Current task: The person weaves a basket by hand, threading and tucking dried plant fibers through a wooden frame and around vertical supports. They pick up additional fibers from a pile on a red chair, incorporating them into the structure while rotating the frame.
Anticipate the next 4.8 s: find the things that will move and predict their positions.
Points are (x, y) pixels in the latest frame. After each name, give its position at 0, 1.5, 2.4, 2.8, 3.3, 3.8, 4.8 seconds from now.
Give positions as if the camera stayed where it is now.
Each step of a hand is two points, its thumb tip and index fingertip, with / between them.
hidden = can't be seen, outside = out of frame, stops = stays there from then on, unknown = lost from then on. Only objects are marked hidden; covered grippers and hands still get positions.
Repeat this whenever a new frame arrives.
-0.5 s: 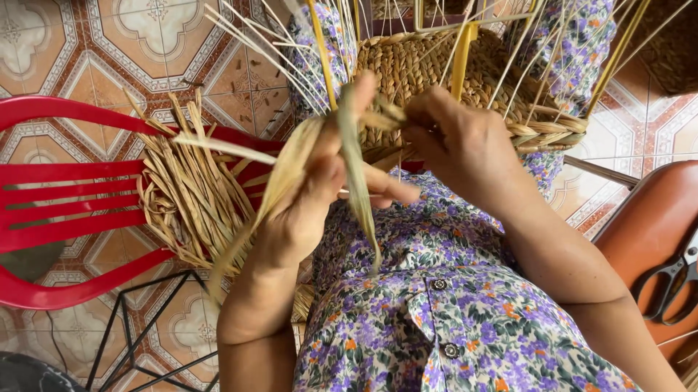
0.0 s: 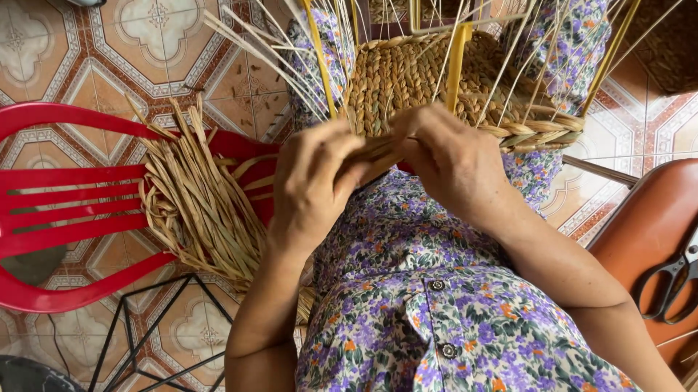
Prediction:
woven basket on frame with upright supports: (464, 85) (455, 89) (455, 87) (449, 89) (453, 94) (452, 94) (446, 93)
dried fiber weaving strands: (373, 152) (362, 110) (341, 173) (357, 159) (284, 127) (325, 115) (326, 167)
left hand: (368, 164)/(351, 140) (381, 124)/(381, 114) (322, 148)/(306, 149) (347, 177)/(340, 167) (345, 181)/(340, 172) (259, 128)/(304, 152) (311, 170)/(298, 159)
right hand: (399, 144)/(405, 132) (401, 133)/(406, 120) (383, 130)/(393, 128) (380, 153)/(379, 131) (364, 145)/(367, 130) (371, 126)/(376, 121) (354, 139)/(366, 135)

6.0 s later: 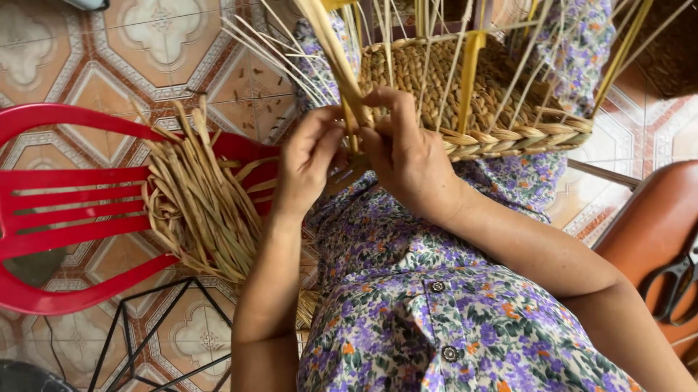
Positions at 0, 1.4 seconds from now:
woven basket on frame with upright supports: (469, 91) (442, 93)
dried fiber weaving strands: (349, 98) (306, 158)
left hand: (337, 131)/(348, 114) (297, 167)/(329, 175)
right hand: (366, 128)/(372, 95) (354, 139)/(348, 109)

